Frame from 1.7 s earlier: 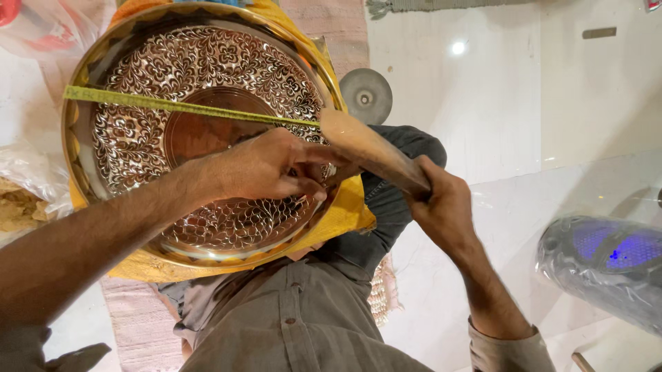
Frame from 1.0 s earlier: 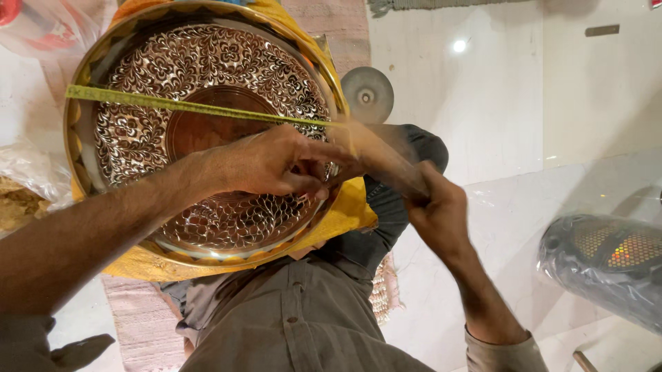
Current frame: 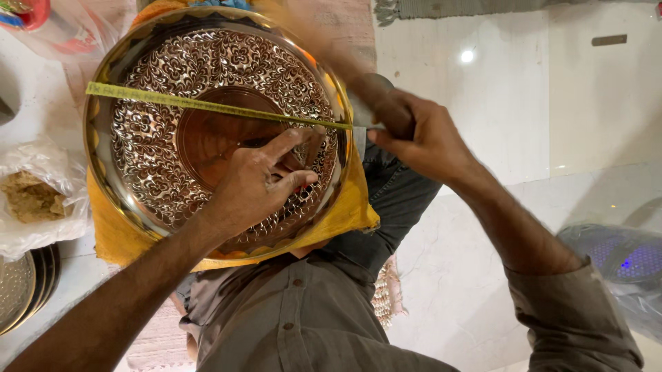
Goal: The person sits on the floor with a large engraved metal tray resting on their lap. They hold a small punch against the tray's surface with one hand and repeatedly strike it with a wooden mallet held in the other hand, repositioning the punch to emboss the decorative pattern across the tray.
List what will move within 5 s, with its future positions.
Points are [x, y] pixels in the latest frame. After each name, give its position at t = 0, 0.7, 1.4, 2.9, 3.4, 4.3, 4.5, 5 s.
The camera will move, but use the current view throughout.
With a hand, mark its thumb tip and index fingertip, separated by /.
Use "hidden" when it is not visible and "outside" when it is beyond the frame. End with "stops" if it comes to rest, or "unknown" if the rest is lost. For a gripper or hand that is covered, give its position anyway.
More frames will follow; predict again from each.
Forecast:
flat wooden mallet: [346, 74] [325, 119] [356, 98] [456, 104] [386, 135] [342, 104] [376, 73] [444, 74]
small metal punch: [312, 151] [316, 157] [319, 158] [327, 163] [318, 139] [319, 139] [320, 134] [297, 118]
left hand: [314, 180]/[314, 133] [315, 182]/[318, 142] [314, 182]/[320, 144] [316, 182]/[337, 143] [308, 161]/[326, 121] [315, 165]/[320, 120] [313, 166]/[317, 121] [304, 156]/[294, 91]
right hand: [372, 138]/[375, 120] [381, 142]/[384, 124] [382, 154]/[386, 140] [403, 167]/[413, 156] [408, 184]/[423, 177] [398, 133]/[404, 118] [389, 137]/[396, 107] [414, 141]/[428, 132]

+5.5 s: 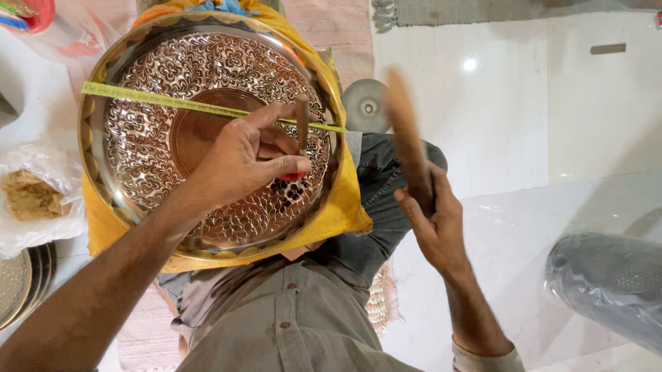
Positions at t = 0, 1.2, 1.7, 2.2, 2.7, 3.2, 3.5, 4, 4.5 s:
flat wooden mallet: [409, 143] [432, 125] [454, 104] [463, 88] [384, 102] [352, 98] [372, 61] [354, 78] [320, 100]
small metal punch: [302, 126] [339, 148] [339, 147] [332, 137] [315, 133] [316, 133] [305, 128] [301, 133] [301, 139]
left hand: [307, 164]/[310, 112] [315, 165]/[349, 132] [317, 163]/[344, 132] [318, 161]/[337, 121] [306, 161]/[310, 122] [305, 159]/[314, 128] [307, 159]/[309, 123] [298, 165]/[296, 127] [301, 167]/[300, 136]
right hand: [401, 196]/[415, 166] [407, 190]/[438, 148] [405, 179]/[425, 137] [417, 160]/[447, 112] [408, 165]/[416, 114] [401, 149]/[398, 96] [395, 137]/[395, 86] [408, 135]/[396, 81] [393, 130]/[372, 82]

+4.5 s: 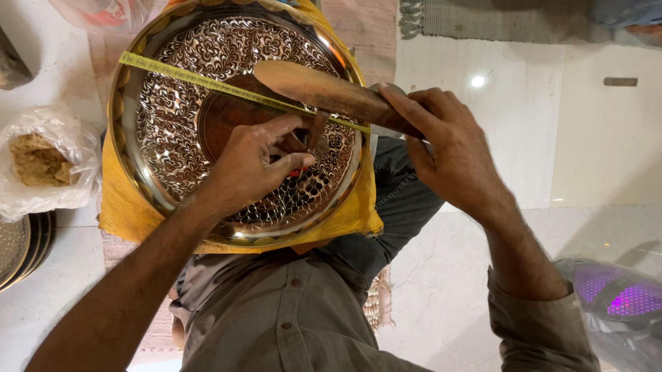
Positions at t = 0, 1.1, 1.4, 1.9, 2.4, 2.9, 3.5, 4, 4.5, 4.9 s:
flat wooden mallet: [339, 98] [326, 72] [311, 103] [301, 98] [302, 111] [334, 106] [326, 68] [361, 92] [379, 67] [353, 104]
small metal punch: [316, 134] [295, 140] [295, 144] [286, 145] [278, 151] [298, 150] [301, 152] [304, 145] [306, 146] [317, 152]
left hand: [312, 162]/[314, 131] [296, 167]/[297, 139] [300, 168]/[293, 147] [299, 168]/[292, 149] [298, 174]/[279, 156] [307, 178]/[299, 142] [306, 182]/[303, 150] [307, 174]/[310, 137] [309, 175]/[310, 137] [315, 181]/[315, 141]
right hand: [406, 136]/[393, 87] [406, 121]/[385, 64] [390, 112]/[350, 78] [378, 108]/[333, 71] [384, 112]/[332, 83] [409, 136]/[385, 91] [401, 132]/[377, 78] [423, 149]/[408, 94] [408, 135]/[404, 74] [419, 149]/[411, 99]

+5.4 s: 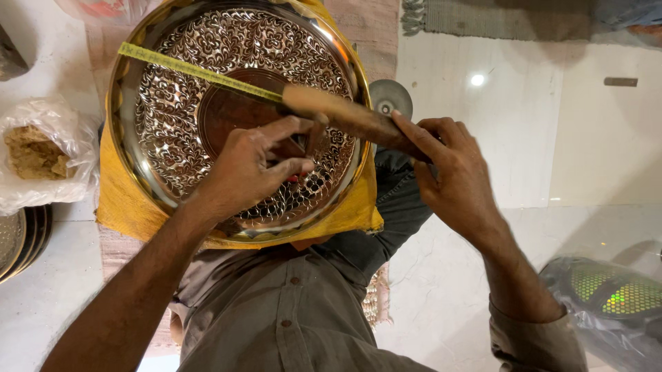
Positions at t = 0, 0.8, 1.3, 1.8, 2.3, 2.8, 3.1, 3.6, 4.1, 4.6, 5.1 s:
flat wooden mallet: [359, 121] [385, 77] [462, 93] [398, 109] [423, 94] [429, 110] [411, 121] [428, 108] [386, 142] [412, 149] [424, 142]
small metal punch: [313, 138] [319, 140] [328, 145] [327, 136] [333, 141] [337, 148] [341, 139] [341, 145] [346, 155] [351, 142] [355, 151]
left hand: [311, 167]/[315, 129] [310, 168]/[314, 128] [316, 174]/[329, 135] [320, 161]/[328, 120] [319, 168]/[331, 127] [318, 174]/[342, 138] [321, 164]/[339, 130] [320, 166]/[349, 134] [323, 174]/[346, 149] [327, 166]/[352, 133] [332, 167]/[360, 140]
right hand: [416, 161]/[401, 114] [407, 150]/[415, 94] [418, 166]/[430, 128] [422, 169]/[433, 120] [411, 175]/[415, 125] [410, 182]/[420, 138] [416, 186]/[433, 139] [410, 184]/[428, 141] [412, 197]/[434, 157] [405, 208]/[430, 166] [407, 206]/[438, 166]

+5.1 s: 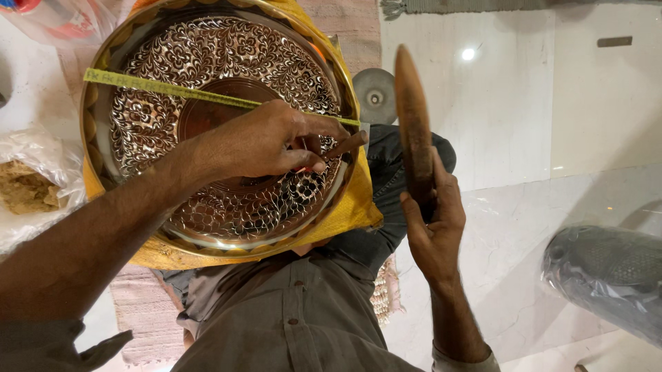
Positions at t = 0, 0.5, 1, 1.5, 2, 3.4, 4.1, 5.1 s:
flat wooden mallet: [415, 129] [386, 144] [393, 152] [404, 158] [455, 159] [408, 170] [372, 103] [319, 78]
small metal punch: [344, 147] [345, 156] [346, 160] [348, 162] [350, 163] [331, 130] [302, 120] [292, 120]
left hand: [323, 166]/[349, 135] [316, 169]/[343, 152] [318, 179]/[338, 160] [319, 177]/[357, 151] [320, 172]/[355, 156] [316, 164]/[331, 137] [306, 153]/[308, 101] [294, 147]/[293, 105]
right hand: [404, 196]/[432, 153] [404, 198]/[427, 158] [404, 206]/[426, 168] [392, 215]/[419, 174] [399, 218]/[439, 186] [382, 228]/[410, 189] [405, 159]/[409, 107] [394, 113]/[366, 54]

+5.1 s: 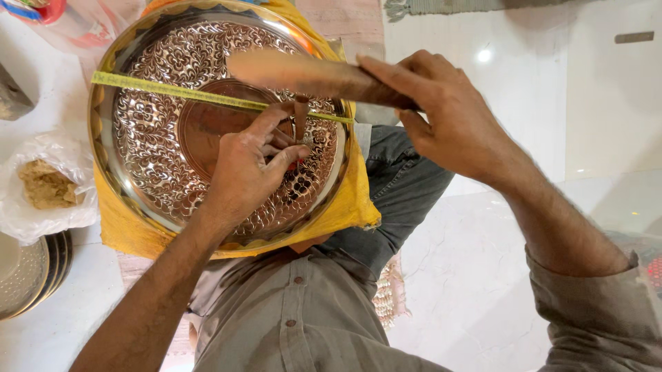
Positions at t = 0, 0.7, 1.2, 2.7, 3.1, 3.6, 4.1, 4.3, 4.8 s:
flat wooden mallet: [326, 80] [331, 73] [377, 59] [292, 88] [314, 41] [305, 69] [292, 86] [292, 92] [297, 75]
small metal punch: [300, 121] [303, 122] [306, 122] [279, 130] [280, 126] [283, 127] stops
left hand: [301, 148]/[301, 106] [308, 152]/[302, 111] [306, 156]/[306, 108] [290, 149]/[276, 114] [290, 153]/[276, 114] [285, 153]/[278, 114] [291, 152]/[283, 114] [291, 154]/[284, 112] [292, 149]/[288, 109]
right hand: [401, 113]/[372, 55] [403, 117]/[384, 55] [395, 122]/[394, 60] [380, 86]/[332, 39] [376, 92]/[330, 46] [372, 96]/[331, 53] [377, 98]/[346, 53] [377, 99]/[348, 58] [387, 102]/[353, 57]

